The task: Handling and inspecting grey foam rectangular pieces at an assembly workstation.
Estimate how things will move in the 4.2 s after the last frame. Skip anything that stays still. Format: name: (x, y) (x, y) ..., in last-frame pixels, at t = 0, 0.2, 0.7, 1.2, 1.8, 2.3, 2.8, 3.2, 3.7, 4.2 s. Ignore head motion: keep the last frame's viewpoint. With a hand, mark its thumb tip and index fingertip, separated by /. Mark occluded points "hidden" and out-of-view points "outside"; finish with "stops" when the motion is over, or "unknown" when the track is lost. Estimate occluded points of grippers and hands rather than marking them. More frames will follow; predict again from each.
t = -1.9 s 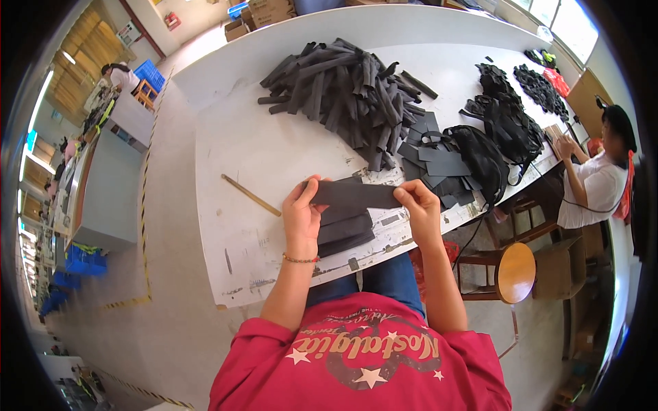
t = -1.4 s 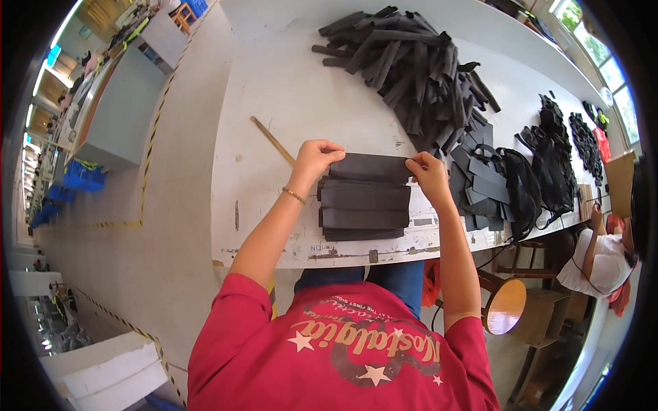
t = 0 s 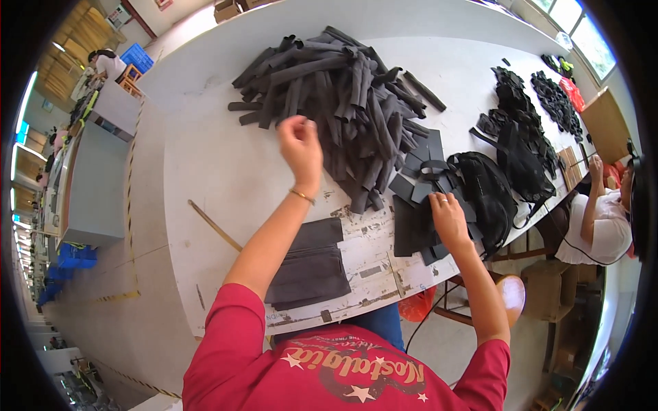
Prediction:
grey fabric sleeve: hidden hidden (288, 115) (286, 164) (273, 203) (284, 214) (269, 221) (274, 220) (269, 246) (262, 236)
flat dark foam insert: hidden hidden hidden (439, 202) (341, 258) (329, 253) (327, 252) (331, 254) (323, 268) (325, 269)
left hand: (310, 122)/(303, 120) (283, 110)/(268, 114) (284, 120)/(286, 119) (282, 165)/(292, 162) (279, 201)/(280, 195) (294, 212)/(298, 206) (288, 225)/(283, 205) (296, 229)/(288, 202) (294, 237)/(305, 232) (282, 234)/(304, 237)
right hand: (433, 209)/(434, 195) (416, 205)/(424, 185) (439, 210)/(442, 189) (440, 217)/(439, 211) (348, 273)/(359, 264) (344, 262)/(342, 254) (344, 260)/(342, 252) (352, 264)/(342, 255) (308, 267)/(312, 259) (316, 276)/(321, 268)

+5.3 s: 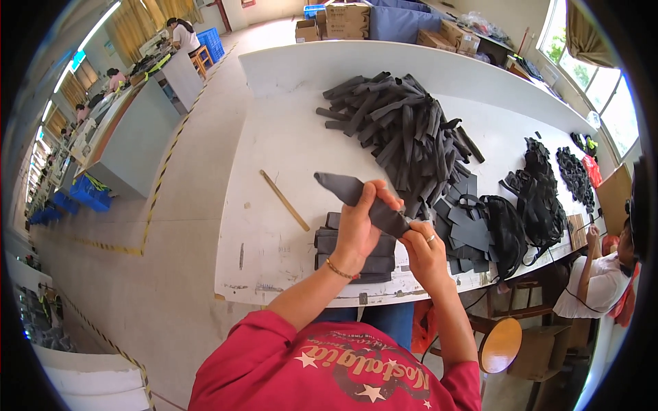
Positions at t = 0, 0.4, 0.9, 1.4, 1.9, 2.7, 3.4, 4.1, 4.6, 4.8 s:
grey fabric sleeve: (360, 198) (358, 200) (355, 200) (357, 201) (362, 200) (358, 200) (370, 215) (369, 203) (387, 203) (390, 208)
left hand: (366, 184)/(381, 183) (363, 190)/(381, 194) (360, 191)/(376, 198) (342, 175)/(362, 178) (358, 178)/(378, 192) (348, 182)/(373, 183) (340, 187)/(347, 183) (368, 205)/(373, 203) (386, 226)/(386, 226) (389, 232)/(391, 231)
right hand: (402, 238)/(407, 235) (400, 237)/(404, 234) (395, 239)/(398, 234) (391, 241)/(394, 237) (395, 242)/(400, 239) (387, 232)/(394, 228) (406, 225)/(413, 224) (415, 234)/(416, 221) (406, 233)/(401, 234) (404, 239)/(401, 243)

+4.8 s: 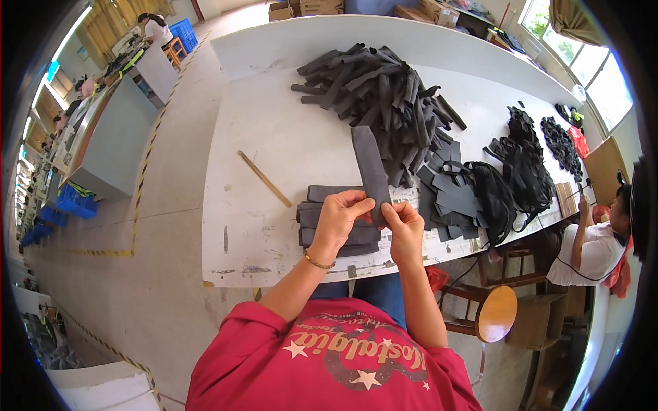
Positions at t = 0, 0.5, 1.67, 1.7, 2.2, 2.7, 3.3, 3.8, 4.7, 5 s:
grey fabric sleeve: (371, 175) (392, 200) (385, 216) (384, 217) (372, 220) (382, 212) (384, 217) (387, 207) (373, 225) (359, 225)
left hand: (371, 199)/(374, 198) (384, 206)/(385, 204) (376, 202)/(377, 206) (376, 202)/(377, 205) (367, 178)/(371, 181) (374, 206)/(373, 212) (378, 218)/(382, 226) (378, 230)/(374, 233) (357, 189)/(375, 184) (369, 183)/(377, 187)
right hand: (388, 206)/(385, 210) (401, 196)/(393, 195) (391, 213)/(390, 211) (390, 213)/(389, 211) (387, 213)/(384, 212) (392, 208)/(391, 205) (398, 216)/(394, 216) (398, 212)/(395, 211) (382, 220)/(380, 222) (374, 211)/(371, 211)

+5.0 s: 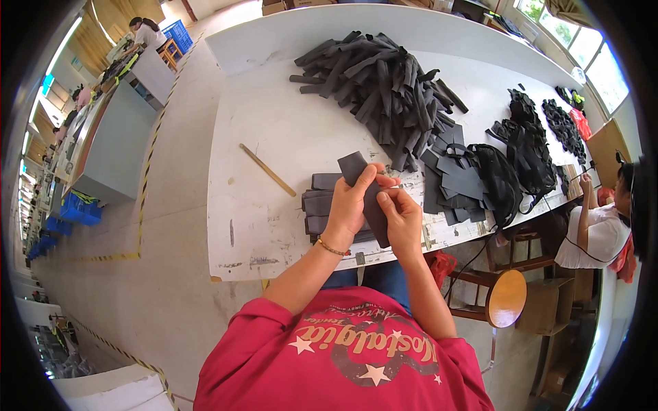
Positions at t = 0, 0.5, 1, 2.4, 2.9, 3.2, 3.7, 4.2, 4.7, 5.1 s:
grey fabric sleeve: (367, 198) (356, 193) (329, 190) (350, 163) (351, 180) (322, 181) stops
grey fabric sleeve: hidden hidden hidden hidden hidden hidden (383, 159) (376, 155) (352, 153) (360, 155)
flat dark foam insert: hidden hidden hidden hidden hidden hidden hidden (454, 179) (403, 193) (396, 176)
grey fabric sleeve: hidden hidden hidden hidden hidden (413, 147) (432, 139) stops
left hand: (374, 168)/(383, 171) (350, 161)/(360, 164) (309, 151)/(319, 151) (324, 159)/(322, 161) (326, 187)/(317, 181) (342, 158)/(338, 157) (384, 164)/(385, 168) (375, 153)/(381, 154) (358, 150)/(362, 150) (367, 156)/(369, 153)
right hand: (381, 196)/(378, 196) (380, 192)/(377, 190) (372, 213)/(368, 219) (390, 158)/(391, 161) (382, 179)/(389, 179) (409, 149)/(417, 154) (437, 188)/(442, 180) (455, 191)/(458, 185) (398, 204)/(406, 186) (403, 187)/(407, 177)

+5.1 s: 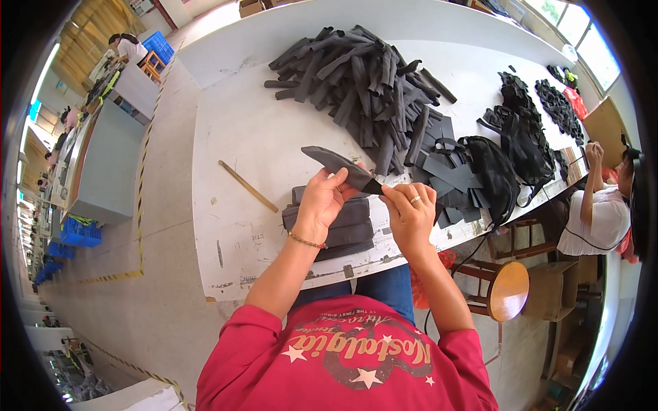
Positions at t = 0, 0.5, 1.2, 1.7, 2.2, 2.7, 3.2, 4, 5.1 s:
grey fabric sleeve: (337, 166) (318, 167) (307, 176) (299, 165) (293, 178) (291, 183) (287, 179) (285, 179) (325, 186)
flat dark foam insert: (375, 187) (368, 205) (363, 207) (368, 199) hidden hidden hidden hidden hidden
left hand: (344, 167)/(347, 163) (349, 163)/(365, 167) (333, 169)/(350, 168) (322, 155)/(343, 154) (323, 171)/(342, 166) (302, 155)/(318, 150) (299, 157)/(322, 150) (299, 159)/(319, 149) (300, 172)/(299, 172)
right hand: (385, 198)/(387, 188) (362, 209)/(371, 193) (360, 207)/(366, 201) (370, 211)/(376, 208) (363, 209)/(368, 207) (358, 211)/(363, 206) (358, 208)/(364, 205) (348, 203)/(355, 197) (358, 171)/(364, 169)

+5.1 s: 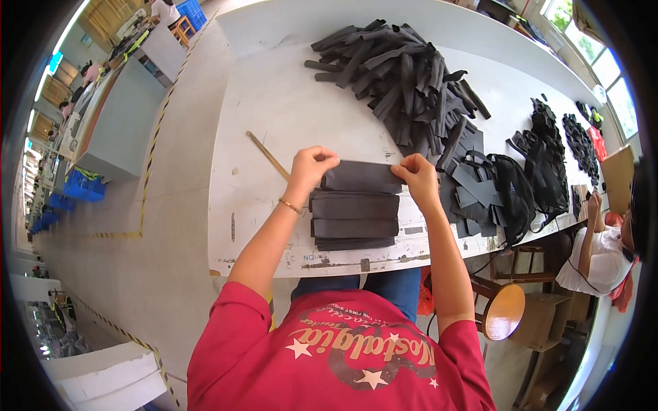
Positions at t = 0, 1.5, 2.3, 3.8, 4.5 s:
grey fabric sleeve: (363, 176) (346, 182) stops
grey fabric sleeve: (451, 145) (414, 164) (410, 178) (383, 158) (388, 161)
left hand: (336, 157)/(334, 156) (416, 151)/(413, 156) (401, 164)/(408, 165) (383, 152)/(389, 150) (390, 156)/(394, 151)
right hand: (394, 167)/(400, 167) (443, 196)/(441, 192) (421, 204)/(429, 207) (437, 209)/(442, 198) (445, 202)/(448, 193)

